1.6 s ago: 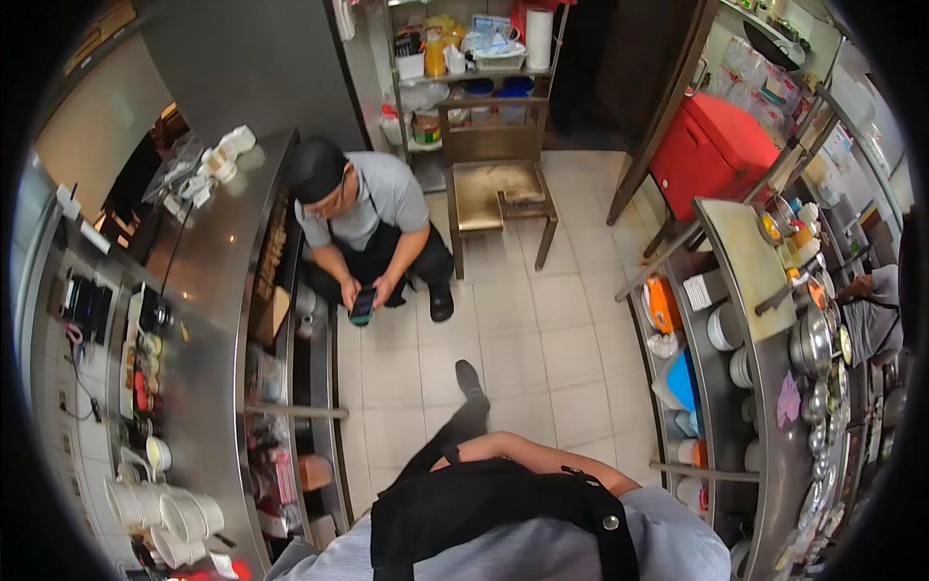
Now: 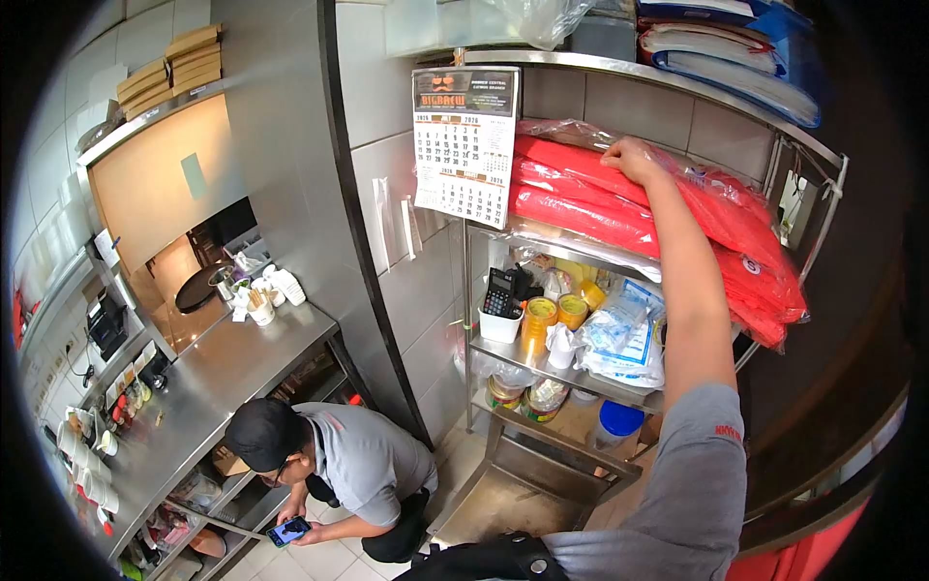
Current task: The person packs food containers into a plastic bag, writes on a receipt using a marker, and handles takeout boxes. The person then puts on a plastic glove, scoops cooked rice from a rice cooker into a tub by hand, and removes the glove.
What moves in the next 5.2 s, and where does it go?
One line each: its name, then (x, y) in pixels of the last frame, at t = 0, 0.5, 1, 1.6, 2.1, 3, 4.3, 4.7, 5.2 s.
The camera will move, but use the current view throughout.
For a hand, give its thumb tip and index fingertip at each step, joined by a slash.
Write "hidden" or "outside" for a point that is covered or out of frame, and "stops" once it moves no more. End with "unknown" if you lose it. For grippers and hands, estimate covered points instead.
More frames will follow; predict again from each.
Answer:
red plastic bag: hidden hidden (618, 153) outside hidden hidden hidden hidden hidden

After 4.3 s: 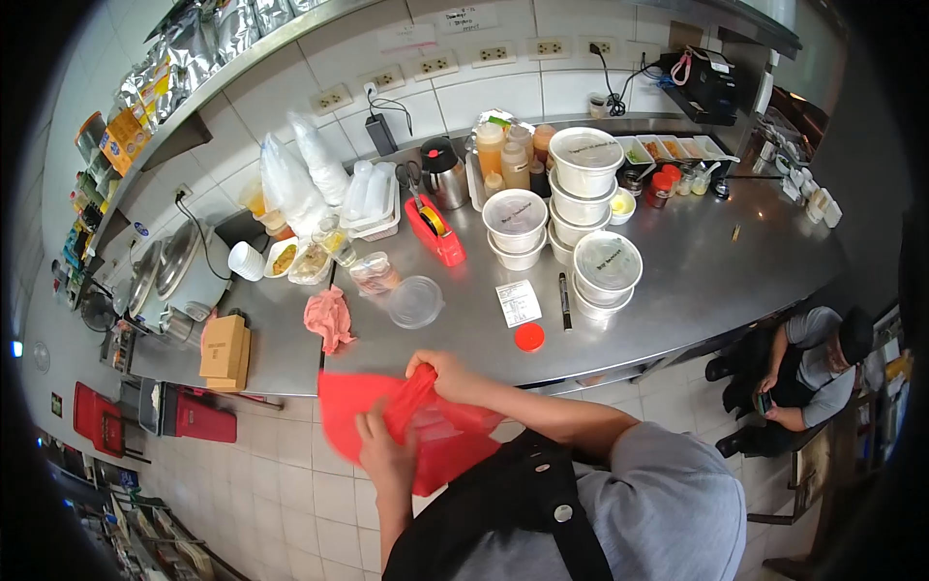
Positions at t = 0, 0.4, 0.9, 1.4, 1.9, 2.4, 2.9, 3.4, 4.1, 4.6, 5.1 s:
red plastic bag: (406, 424) (330, 364) (391, 328) (428, 343) (381, 357) (373, 397) (374, 428) (372, 430) (387, 442) (461, 384) (432, 348)
left hand: (405, 423)/(387, 403) (283, 446)/(279, 441) (323, 428)/(312, 419) (453, 449)/(450, 429) (341, 400)/(367, 395) (360, 409)/(362, 407) (313, 459)/(317, 454) (384, 444)/(373, 443) (306, 472)/(306, 470) (370, 491)/(353, 413) (374, 443)/(386, 422)
right hand: (423, 389)/(406, 371) (434, 419)/(424, 403) (453, 346)/(448, 340) (436, 234)/(432, 223) (394, 426)/(406, 417) (412, 405)/(401, 356) (419, 502)/(401, 496) (418, 418)/(397, 391) (431, 445)/(402, 419) (536, 262)/(503, 270) (480, 286)/(471, 274)

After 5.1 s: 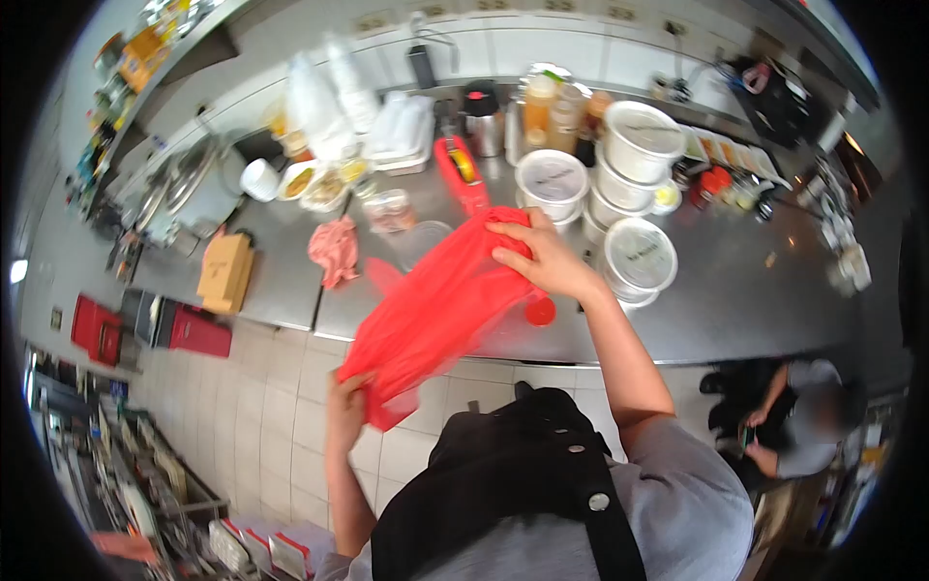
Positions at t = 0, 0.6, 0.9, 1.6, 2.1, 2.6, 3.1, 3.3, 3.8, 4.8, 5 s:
red plastic bag: (436, 309) (446, 303) (402, 299) (390, 350) (410, 345) (378, 340) (425, 340) (420, 336) (403, 307) (397, 296) (393, 298)
white lidded food tub: (639, 257) (637, 256) (641, 255) (426, 315) (403, 286) (399, 293) (401, 292) (403, 286) (383, 264) stops
white lidded food tub: (630, 298) (630, 298) (630, 298) (630, 298) (630, 298) (630, 298) (630, 298) (630, 298) (630, 298) (356, 301) (365, 321)
left hand: (357, 396)/(373, 377) (387, 369)/(379, 348) (367, 380)/(347, 350) (382, 392)/(346, 361) (388, 381)/(360, 344) (364, 333)/(360, 320) (434, 355)/(398, 302) (429, 353)/(389, 303) (426, 355)/(419, 337) (399, 373)/(382, 349) (391, 376)/(361, 348)
right hand: (501, 254)/(494, 237) (672, 249)/(671, 254) (679, 244)/(676, 247) (461, 298)/(466, 305) (448, 267)/(455, 270) (449, 274)/(457, 275) (462, 276)/(468, 281) (455, 275)/(463, 276) (529, 230)/(535, 235) (428, 290)/(427, 299) (421, 304)/(434, 308)

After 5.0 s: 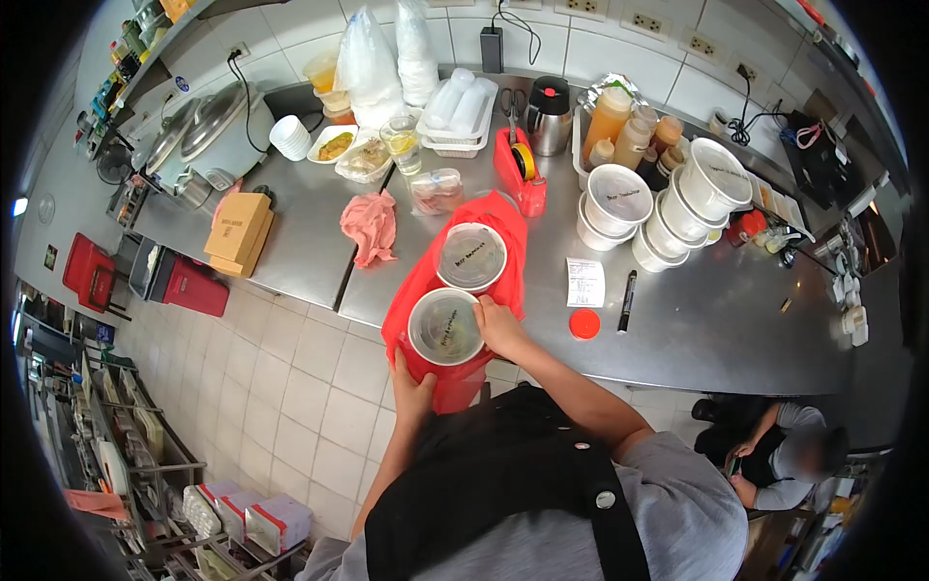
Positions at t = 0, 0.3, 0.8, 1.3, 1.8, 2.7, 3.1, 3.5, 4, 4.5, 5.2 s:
red plastic bag: (447, 293) (463, 292) (470, 298) (470, 298) (470, 298) (470, 298) (470, 298) (470, 298) (470, 298) (440, 337) (454, 290)
white lidded food tub: (446, 327) (438, 308) stops
white lidded food tub: (618, 196) (618, 196) (619, 192) (469, 234) stops
white lidded food tub: (601, 234) (601, 234) (601, 234) (601, 234) (608, 215) (449, 206) (449, 185) stops
stacked pair of white lidded tubs: (708, 186) (708, 186) (708, 186) (708, 186) (708, 186) (708, 186) (708, 186) (709, 187) (708, 175) (427, 270) (404, 257)
left hand: (428, 374)/(397, 340) (431, 356)/(406, 333) (474, 330)/(459, 293) (481, 335)/(463, 295) (460, 335)/(457, 293) (467, 325)/(458, 288) (470, 301)/(459, 266) (474, 297)/(463, 261) (457, 374)/(454, 363) (410, 345)/(386, 319) (470, 339)/(473, 315)
right hand: (472, 302)/(482, 307) (589, 216)/(599, 219) (633, 208)/(634, 202) (497, 238)/(493, 232) (615, 228)/(606, 229) (487, 207)/(482, 215) (761, 207)/(768, 202) (721, 215)/(711, 213) (726, 206)/(716, 202) (470, 286)/(466, 271) (580, 297)/(582, 289)

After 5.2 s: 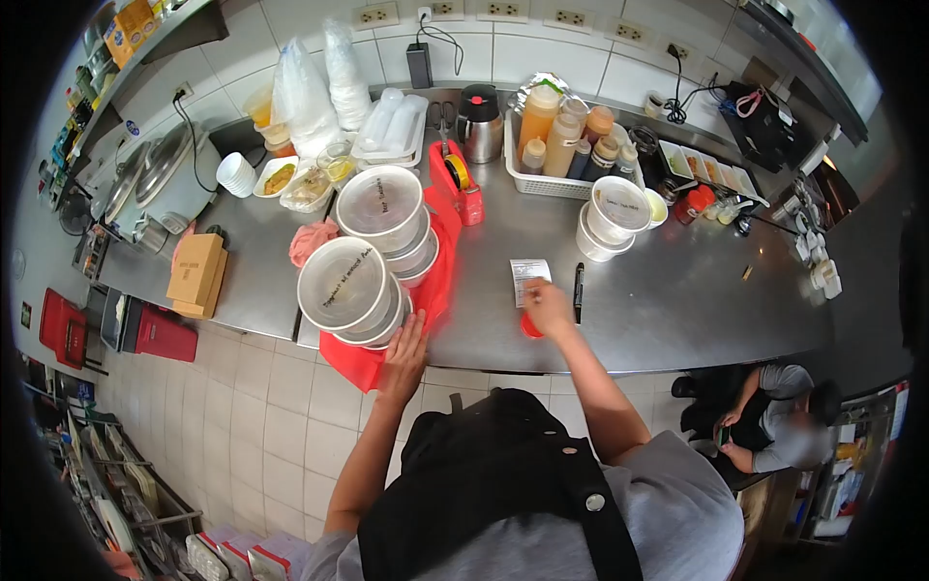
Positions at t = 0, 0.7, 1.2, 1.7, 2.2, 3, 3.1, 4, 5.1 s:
white paper receipt: (528, 279) (528, 279) (492, 285) stops
black marker: (578, 292) (573, 292) (543, 290) (557, 262) (546, 234) (560, 289) (575, 263) stops
red round jar lid: (531, 325) (531, 325) (535, 323) (548, 276) (557, 209) stops
pink cleaning cloth: (311, 241) (311, 241) (311, 241) (311, 241) (311, 241) (311, 241) (311, 241) (311, 241) (525, 332)
left hand: (423, 353)/(423, 328) (513, 324)/(527, 299) (500, 329)/(497, 304) (496, 335)/(491, 311) (495, 336)/(492, 311) (479, 338)/(476, 314) (457, 346)/(453, 326) (283, 320)/(271, 312) (506, 369)/(512, 340)
right hand: (527, 296)/(528, 288) (578, 304)/(580, 304) (542, 312)/(554, 297) (547, 292)/(563, 267) (547, 252)/(556, 229) (564, 293)/(565, 279) (530, 269)/(530, 255) (439, 280)/(443, 256) (542, 333)/(518, 325)

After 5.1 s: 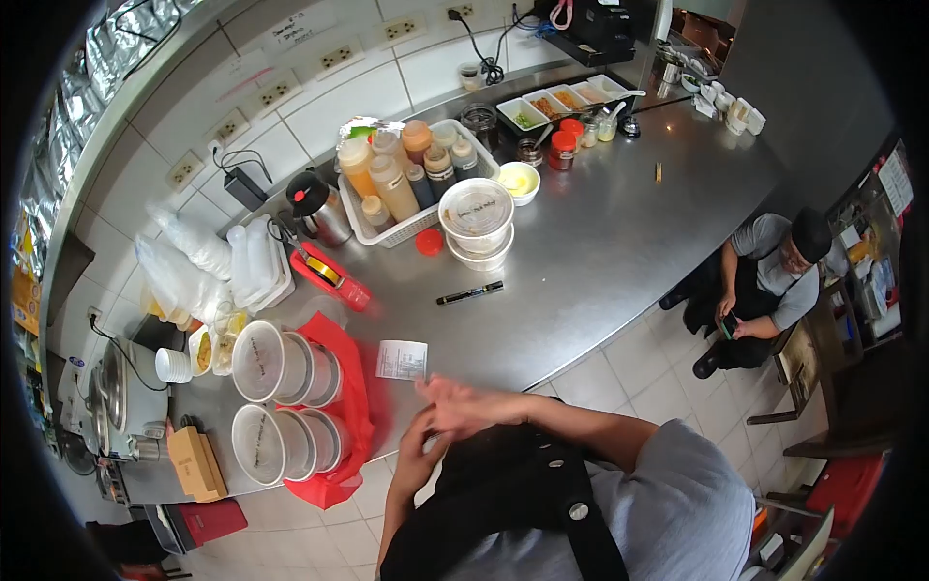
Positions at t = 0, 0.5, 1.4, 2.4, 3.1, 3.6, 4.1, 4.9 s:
white paper receipt: (402, 360) (402, 360) (402, 360) (389, 426) (354, 458) (422, 375) (417, 383) (399, 379)
black marker: (470, 293) (470, 293) (470, 293) (470, 293) (470, 293) (470, 293) (446, 274) (452, 350)
pink cleaning cloth: (443, 395) (587, 212) (589, 247) (524, 328) (398, 414) (562, 299) stops
left hand: (444, 437)/(436, 408) (465, 413)/(467, 395) (415, 378)/(412, 370) (402, 443)/(388, 429) (375, 474)/(359, 464) (429, 394)/(413, 380) (431, 402)/(409, 393) (462, 380)/(459, 375)
right hand: (446, 399)/(430, 395) (569, 230)/(570, 212) (565, 261)/(568, 241) (520, 350)/(515, 321) (413, 434)/(406, 425) (536, 318)/(529, 313) (459, 298)/(447, 283) (427, 355)/(442, 365)

